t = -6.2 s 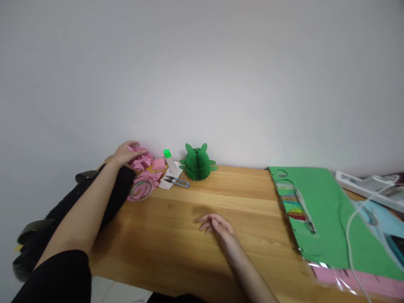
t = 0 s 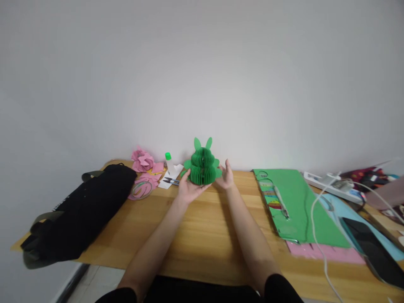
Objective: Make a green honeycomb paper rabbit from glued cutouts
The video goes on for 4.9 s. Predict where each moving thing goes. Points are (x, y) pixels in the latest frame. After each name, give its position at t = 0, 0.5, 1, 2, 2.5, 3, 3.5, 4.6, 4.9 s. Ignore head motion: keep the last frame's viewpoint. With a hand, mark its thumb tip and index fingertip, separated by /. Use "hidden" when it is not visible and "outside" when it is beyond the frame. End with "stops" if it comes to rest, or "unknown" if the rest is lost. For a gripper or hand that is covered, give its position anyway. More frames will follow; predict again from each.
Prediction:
green honeycomb paper rabbit: (203, 166) (197, 164) (197, 165) (192, 166) stops
left hand: (191, 169)/(201, 167) (188, 165)/(193, 162) (186, 167)/(189, 167) (184, 169)/(186, 170) (183, 164)/(177, 155) (191, 155)/(192, 153) (184, 151)/(183, 153) (184, 155)/(184, 156) (187, 155)/(188, 150)
right hand: (225, 157)/(211, 164) (207, 167)/(208, 158) (204, 167)/(206, 157) (201, 163)/(203, 157) (216, 172)/(215, 173) (215, 180)/(216, 182) (197, 151)/(199, 152) (202, 155)/(200, 155) (203, 158)/(198, 154)

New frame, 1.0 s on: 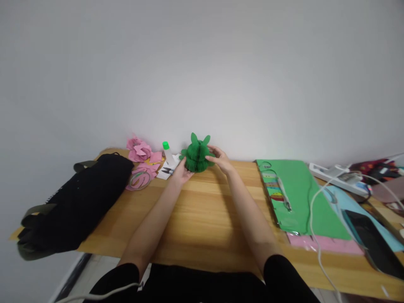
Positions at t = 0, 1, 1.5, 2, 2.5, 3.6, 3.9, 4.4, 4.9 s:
green honeycomb paper rabbit: (198, 156) (192, 156) (192, 156) (193, 157) (193, 156) (193, 156) (193, 156) (195, 158) (204, 185)
left hand: (186, 157)/(189, 157) (184, 159)/(186, 161) (182, 154)/(175, 144) (192, 145)/(192, 142) (184, 140)/(183, 142) (184, 145)/(183, 146) (186, 145)/(188, 139) (190, 162)/(189, 151) (201, 189)/(198, 170)
right hand: (205, 158)/(207, 147) (202, 154)/(204, 147) (218, 163)/(216, 163) (216, 171)/(217, 173) (198, 141)/(199, 142) (203, 145)/(200, 145) (204, 148)/(199, 144) (197, 164)/(194, 147) (206, 196)/(213, 169)

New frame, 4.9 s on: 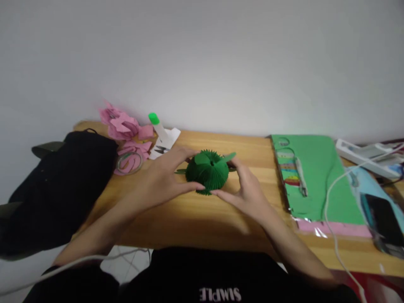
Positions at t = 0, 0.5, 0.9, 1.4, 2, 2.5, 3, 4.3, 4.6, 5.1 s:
green honeycomb paper rabbit: (207, 172) (211, 208) (212, 209) (212, 209) (214, 210) stops
left hand: (205, 185)/(201, 157) (205, 231)/(206, 191) (194, 208)/(202, 198) (189, 210)/(202, 207) (192, 206)/(203, 205) (193, 205)/(202, 203) (196, 203)/(202, 203) (199, 214)/(204, 214) (199, 212)/(203, 212) (201, 205)/(201, 209)
right hand: (211, 190)/(222, 156) (225, 252)/(231, 196) (239, 210)/(235, 205) (239, 211)/(231, 210) (238, 213)/(230, 212) (234, 209)/(229, 208) (230, 209)/(228, 212) (235, 219)/(229, 217) stops

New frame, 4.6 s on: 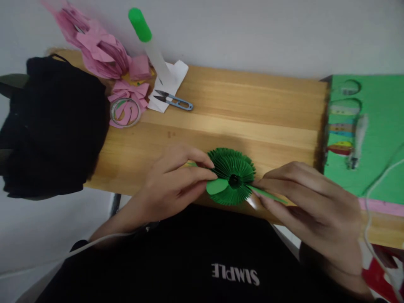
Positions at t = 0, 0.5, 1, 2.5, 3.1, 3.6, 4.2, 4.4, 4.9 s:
left hand: (212, 179)/(217, 180) (215, 172)/(215, 175) (218, 171)/(215, 174) (217, 165)/(219, 165) (215, 164)/(214, 167) (213, 164)/(214, 165) (219, 166)/(215, 173) (221, 168)/(215, 173) (216, 167)/(220, 177)

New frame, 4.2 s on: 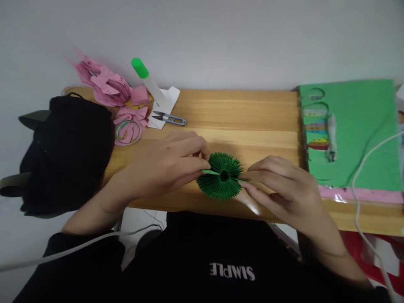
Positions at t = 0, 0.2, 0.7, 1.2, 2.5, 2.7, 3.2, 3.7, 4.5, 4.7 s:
green honeycomb paper rabbit: (222, 175) (221, 176) (221, 175) (222, 175) (225, 180) (226, 181) (221, 156) (205, 100) (195, 86) (194, 87)
left hand: (206, 166)/(205, 173) (208, 167)/(205, 174) (204, 167)/(209, 177) (206, 166)/(207, 174) (215, 176)/(215, 180) (215, 176)/(216, 182) (209, 149)/(212, 153) (188, 82)/(185, 88) (180, 69)/(173, 76) (180, 70)/(173, 77)
right hand: (242, 182)/(241, 182) (242, 182)/(241, 182) (244, 182)/(240, 182) (244, 182)/(240, 182) (241, 182)/(239, 182) (240, 184)/(237, 182) (239, 154)/(236, 158) (215, 77)/(228, 84) (202, 64)/(212, 70) (202, 66)/(214, 71)

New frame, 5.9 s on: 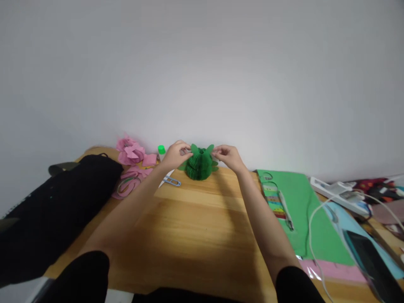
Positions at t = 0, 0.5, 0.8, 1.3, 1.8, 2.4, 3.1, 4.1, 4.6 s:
pack of green paper in plastic wrap: (298, 213) (298, 213) (298, 213) (298, 213) (298, 213) (298, 213) (298, 213) (306, 209) (306, 205)
left hand: (191, 154)/(190, 152) (211, 200)/(205, 209) (212, 214)/(221, 206) (214, 214)/(219, 205) (214, 215)/(218, 207) (225, 224)/(229, 216) (289, 287)/(291, 258) (288, 247)/(286, 239) (281, 251)/(282, 241)
right hand: (212, 153)/(213, 154) (220, 198)/(216, 197) (243, 225)/(242, 209) (281, 243)/(300, 242) (282, 248)/(303, 248) (313, 279)/(314, 272) (318, 284)/(311, 268) (351, 253)/(351, 261) (357, 252)/(358, 254)

